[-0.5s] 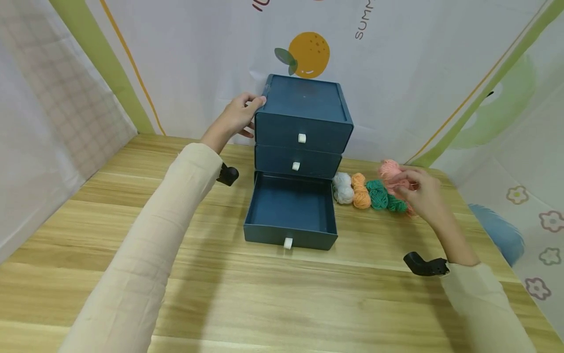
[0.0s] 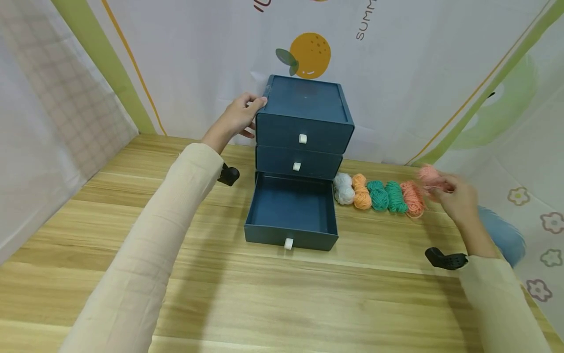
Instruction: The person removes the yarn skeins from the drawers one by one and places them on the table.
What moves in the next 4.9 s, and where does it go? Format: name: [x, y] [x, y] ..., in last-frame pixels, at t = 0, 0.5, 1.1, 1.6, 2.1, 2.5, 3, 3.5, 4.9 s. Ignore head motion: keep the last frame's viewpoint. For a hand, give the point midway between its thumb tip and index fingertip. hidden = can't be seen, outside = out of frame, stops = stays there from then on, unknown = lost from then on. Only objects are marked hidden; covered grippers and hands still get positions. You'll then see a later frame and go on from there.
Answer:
light pink yarn skein: [431, 180] [437, 197] [432, 202] stops
right hand: [429, 186] [435, 201] [425, 203] [429, 201] [402, 188] [340, 216] [289, 252] [283, 256] [282, 243]

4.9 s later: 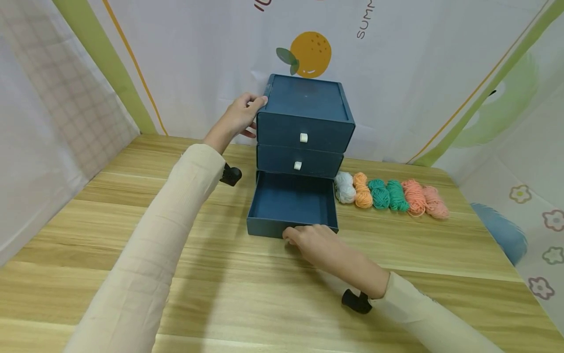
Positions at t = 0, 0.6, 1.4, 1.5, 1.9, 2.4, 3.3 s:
dark blue drawer with white knob: [293, 206] [294, 198] [294, 190] [294, 189] [295, 187] [295, 184] [295, 182]
right hand: [283, 242] [284, 229] [285, 212] [285, 210] [285, 203] [285, 196] [286, 191]

